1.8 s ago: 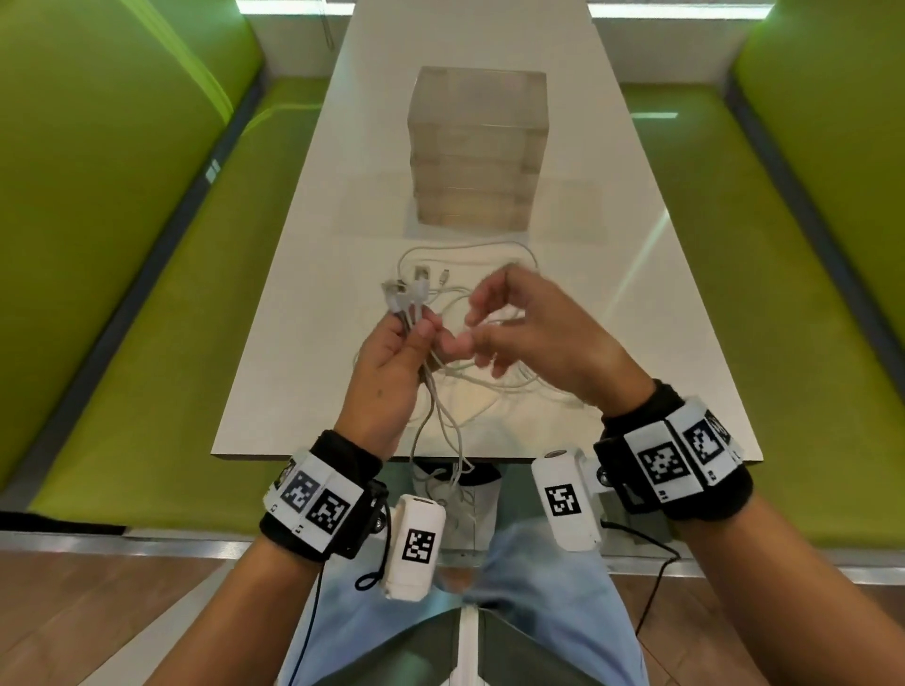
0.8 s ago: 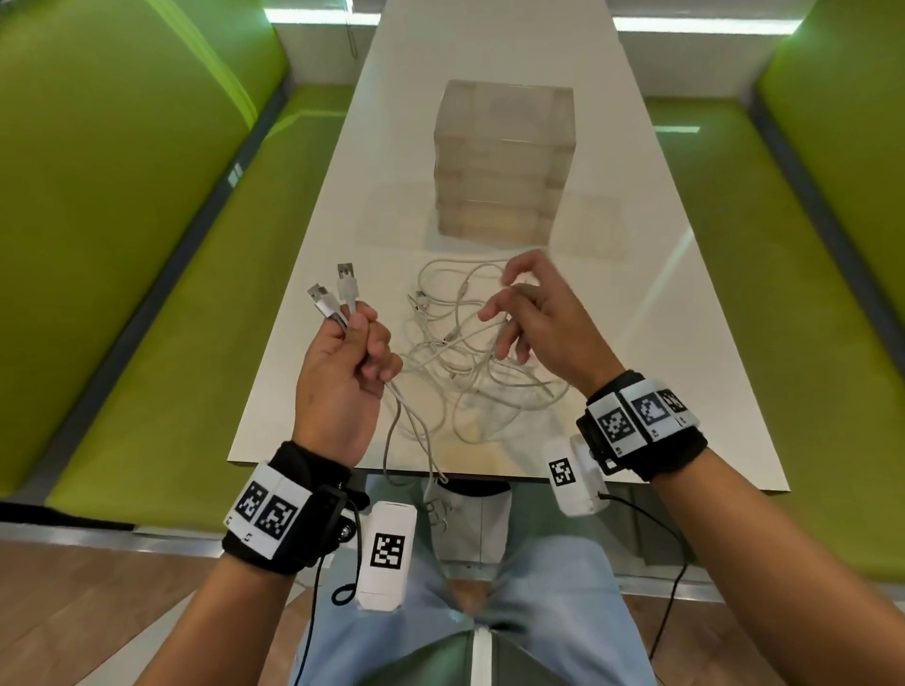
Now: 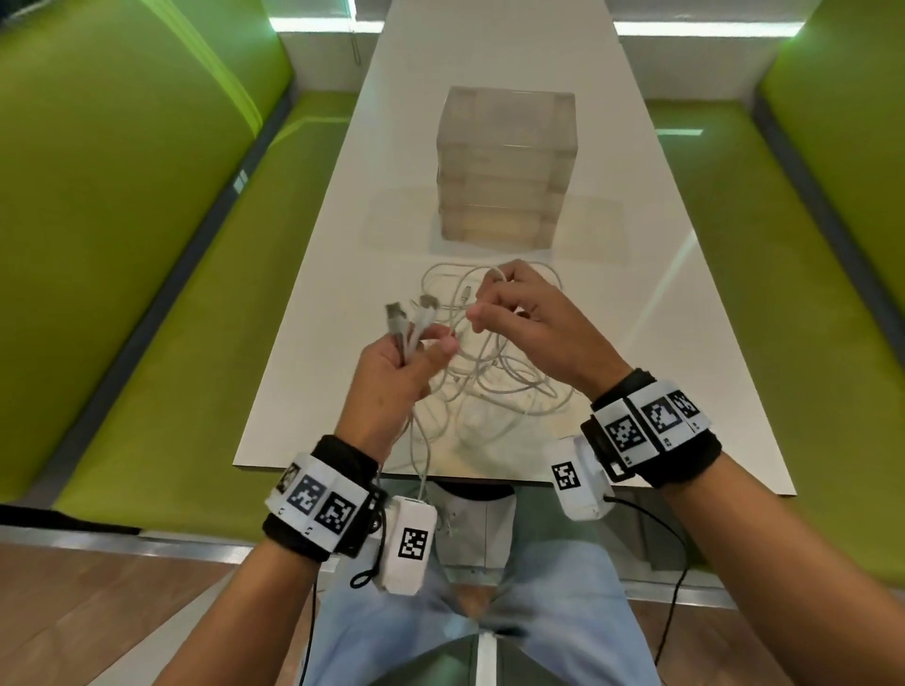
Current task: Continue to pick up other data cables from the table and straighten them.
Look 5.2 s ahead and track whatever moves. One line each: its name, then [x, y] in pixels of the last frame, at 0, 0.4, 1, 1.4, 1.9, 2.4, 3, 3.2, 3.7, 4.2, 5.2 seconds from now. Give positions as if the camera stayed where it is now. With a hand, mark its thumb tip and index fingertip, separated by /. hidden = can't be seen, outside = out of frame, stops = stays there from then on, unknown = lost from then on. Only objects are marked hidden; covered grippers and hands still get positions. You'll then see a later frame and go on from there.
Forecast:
bundle of white data cables: [410, 371] [385, 366] [421, 376] [367, 351] [412, 362] [348, 323] [442, 349] [378, 323] [429, 350] [368, 322] [390, 363]
white USB cable: [467, 314] [450, 332] [458, 341] [423, 318] [452, 317] [435, 301] [465, 307] [439, 295] [461, 319] [422, 294] [422, 342]
left hand: [449, 337]/[451, 338] [390, 309]/[408, 337] [447, 337]/[451, 327] [375, 289]/[377, 304] [449, 319]/[441, 341] [362, 275]/[364, 294] [471, 327]/[470, 329] [393, 280]/[392, 303] [465, 323]/[461, 324] [380, 274]/[375, 310] [414, 333]/[396, 367]
right hand: [469, 309]/[475, 329] [470, 348]/[494, 357] [449, 351]/[448, 363] [465, 365]/[479, 364] [462, 312]/[452, 308] [494, 335]/[503, 343] [466, 314]/[468, 326] [491, 328]/[484, 311] [479, 333]/[464, 341] [501, 339]/[499, 323] [486, 346]/[459, 279]

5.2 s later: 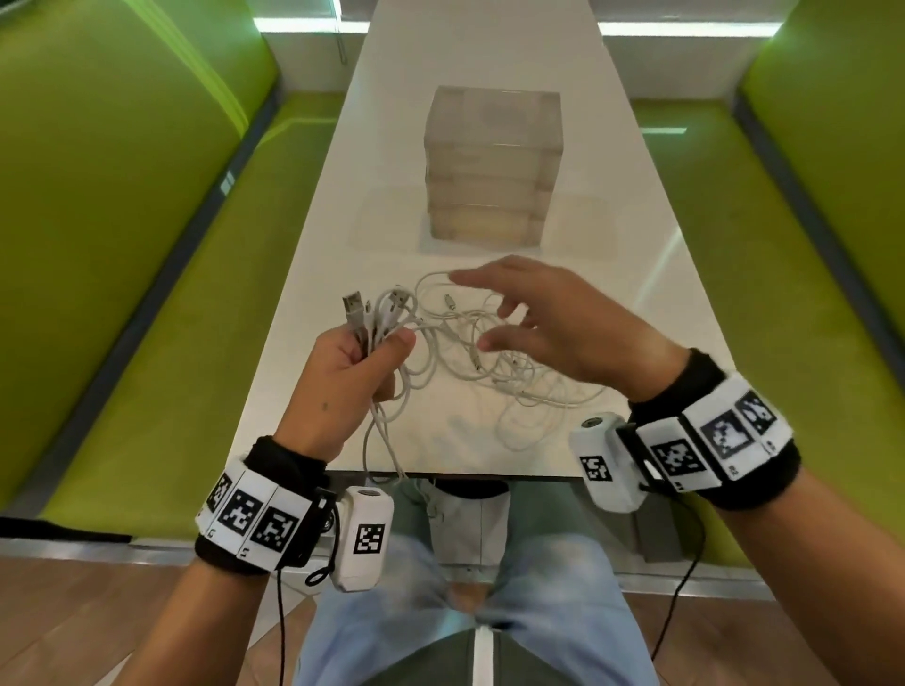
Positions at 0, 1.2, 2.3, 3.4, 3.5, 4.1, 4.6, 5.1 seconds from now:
bundle of white data cables: [382, 361] [356, 370] [378, 383] [398, 386] [400, 385] [426, 372] [442, 368] [310, 355]
white USB cable: [413, 339] [453, 446] [504, 405] [478, 418] [479, 417] [496, 408] hidden hidden
long white USB cable: hidden [489, 350] [489, 350] [489, 350] [489, 350] [513, 330] [478, 376] [441, 338]
left hand: [405, 330]/[388, 365] [356, 310]/[359, 322] [386, 326]/[393, 344] [396, 310]/[410, 343] [398, 315]/[411, 345] [425, 321]/[454, 334] [433, 318]/[468, 316] [270, 277]/[295, 290]
right hand: [476, 343]/[449, 276] [487, 492]/[475, 487] [496, 351]/[491, 357] [567, 349]/[570, 358] [547, 343]/[569, 366] [510, 318]/[515, 315] [442, 337]/[479, 320] [511, 332]/[512, 353]

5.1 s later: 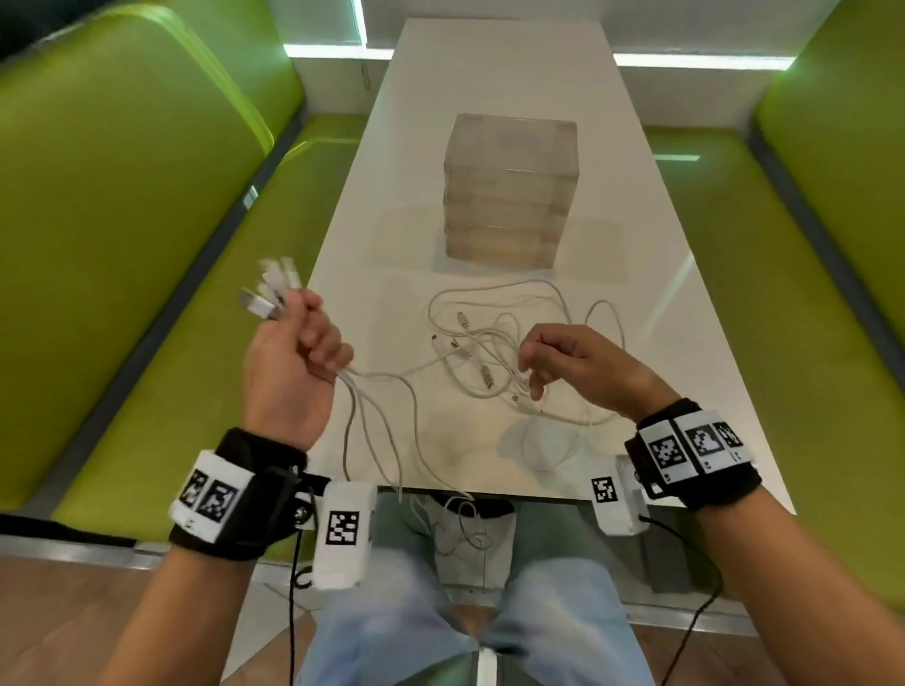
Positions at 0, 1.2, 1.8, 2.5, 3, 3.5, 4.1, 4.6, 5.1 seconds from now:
bundle of white data cables: [328, 368] [432, 389] [441, 391] [414, 387] [394, 382] [405, 378] [343, 335] [371, 357] [399, 408]
long white USB cable: [460, 356] [464, 382] [484, 364] [465, 357] [461, 330] [455, 337] [439, 289] [436, 343] [444, 416]
left hand: [294, 291]/[317, 305] [441, 327]/[468, 342] [473, 346]/[484, 373] [434, 336]/[441, 362] [399, 330]/[405, 355] [430, 328]/[431, 350] [350, 284]/[349, 302] [392, 315]/[389, 347] [427, 379]/[414, 403]
right hand: [524, 351]/[524, 373] [453, 360]/[455, 392] [474, 336]/[482, 365] [473, 344]/[477, 366] [490, 342]/[498, 359] [485, 326]/[467, 333] [506, 304]/[510, 306] [487, 428]/[482, 417] [486, 517]/[525, 505]

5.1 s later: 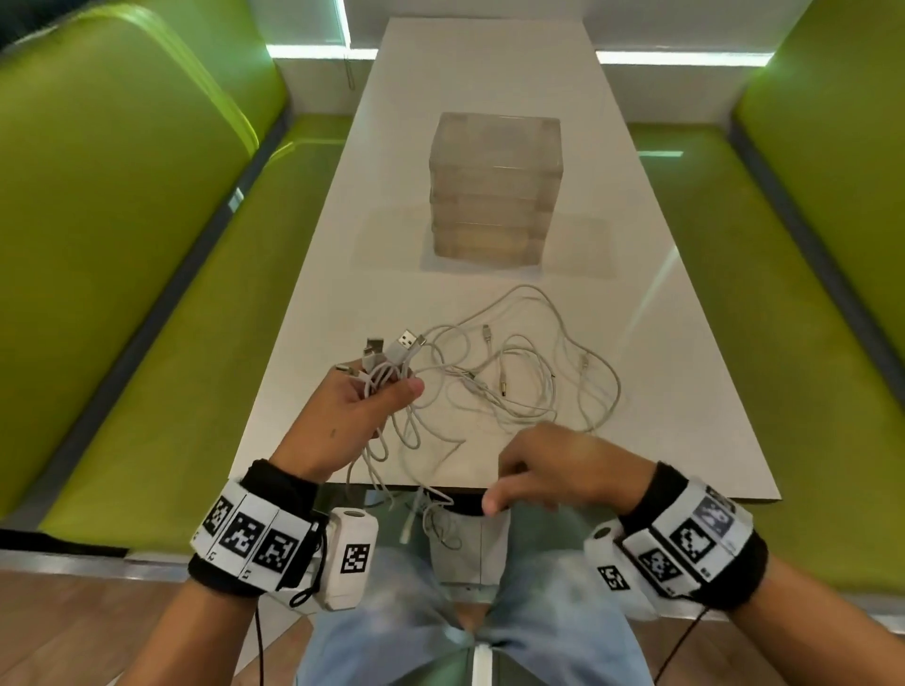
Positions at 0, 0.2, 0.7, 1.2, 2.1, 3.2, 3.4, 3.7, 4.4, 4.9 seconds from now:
bundle of white data cables: [389, 406] [408, 414] [368, 397] [384, 394] [401, 399] [436, 383] [438, 383] [359, 358] [437, 383] [327, 357]
long white USB cable: [431, 410] [440, 422] [468, 468] [455, 484] [465, 482] hidden hidden hidden hidden hidden
thick white data cable: [516, 365] [516, 365] [516, 365] [516, 365] [514, 374] [489, 386] [486, 393] [469, 355] [491, 377] [456, 323]
left hand: [416, 377]/[404, 401] [440, 399]/[426, 418] [351, 321]/[393, 320] [379, 327]/[387, 341] [401, 330]/[404, 349] [439, 331]/[459, 317] [442, 336]/[466, 321] [316, 284]/[334, 293] [473, 332]/[471, 312] [274, 269]/[313, 295]
right hand: [479, 512]/[518, 499] [481, 442]/[483, 348] [472, 463]/[481, 468] [477, 447]/[470, 402] [532, 433]/[520, 404] [462, 354]/[464, 354] [454, 357]/[459, 364] [503, 376]/[499, 392] [464, 344]/[471, 377] [515, 348]/[504, 366]

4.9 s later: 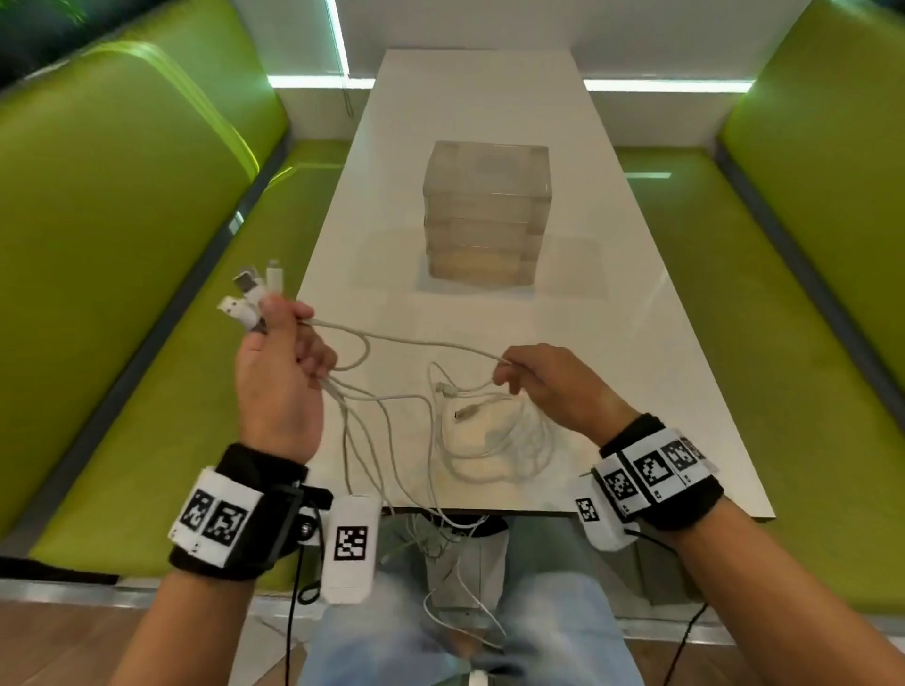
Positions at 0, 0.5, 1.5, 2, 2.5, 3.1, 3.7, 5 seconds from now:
bundle of white data cables: [322, 379] [426, 401] [434, 399] [359, 388] [410, 407] [422, 415] [370, 421] [389, 407]
thick white data cable: [445, 347] [472, 394] [473, 373] [426, 289] [428, 406] [461, 402] [449, 501] hidden
thin white data cable: hidden hidden hidden [560, 368] [560, 368] [560, 368] [560, 368] [521, 329]
left hand: [271, 295]/[308, 320] [443, 351]/[457, 361] [449, 355]/[454, 368] [360, 333]/[368, 354] [427, 361]/[439, 369] [454, 394]/[451, 373] [370, 334]/[391, 343] [385, 327]/[403, 343]
right hand: [507, 368]/[497, 385] [454, 356]/[462, 376] [456, 345]/[465, 359] [508, 337]/[500, 350] [444, 413]/[440, 402] [473, 378]/[463, 398] [480, 535]/[482, 519] [616, 330]/[607, 325]

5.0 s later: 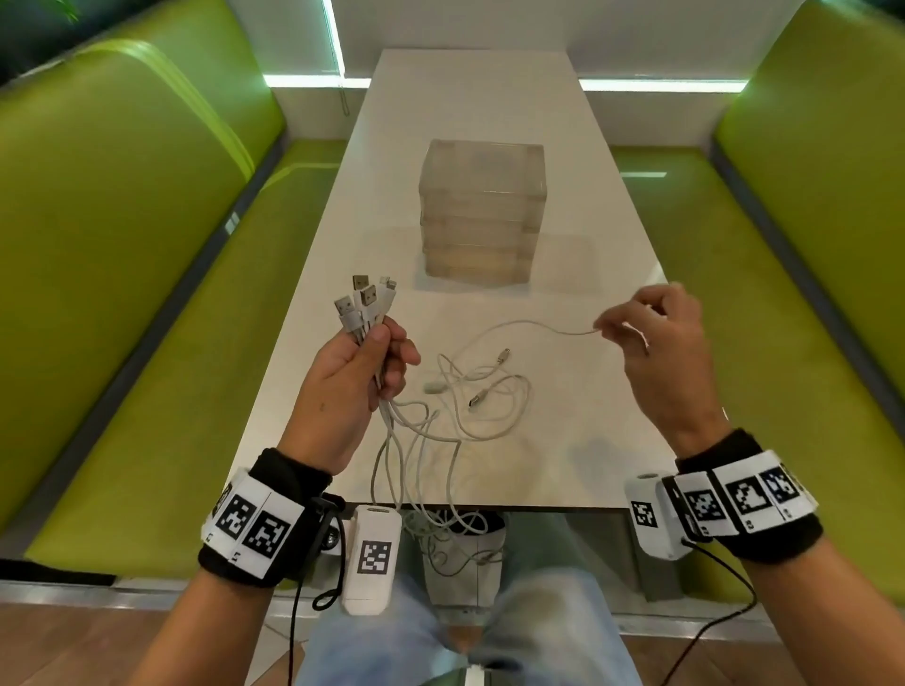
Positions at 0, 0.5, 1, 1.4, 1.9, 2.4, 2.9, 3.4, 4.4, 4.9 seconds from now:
bundle of white data cables: [386, 403] [435, 398] [412, 395] [368, 392] [367, 399] [353, 397] [379, 424] [420, 436] [415, 434] [398, 434]
thin white data cable: [516, 325] [451, 397] [446, 418] [420, 387] [421, 323] [399, 365] [427, 437] [437, 431] hidden hidden
short white data cable: [488, 396] [488, 396] [488, 396] [488, 396] [488, 396] [488, 396] [488, 396] [488, 396] [488, 396] [470, 391]
left hand: [381, 324]/[400, 339] [433, 337]/[465, 324] [394, 322]/[411, 331] [338, 313]/[352, 326] [404, 340]/[400, 336] [342, 312]/[352, 329] [388, 351]/[395, 378] [450, 389]/[441, 400] [404, 327]/[407, 368] [405, 342]/[389, 376]
right hand: [611, 327]/[602, 321] [460, 340]/[440, 341] [427, 411]/[423, 382] [433, 392]/[440, 398] [461, 321]/[455, 341] [456, 430]/[453, 448] [462, 513]/[446, 500] [447, 414]/[435, 414] [429, 431]/[413, 484] [463, 420]/[474, 409]

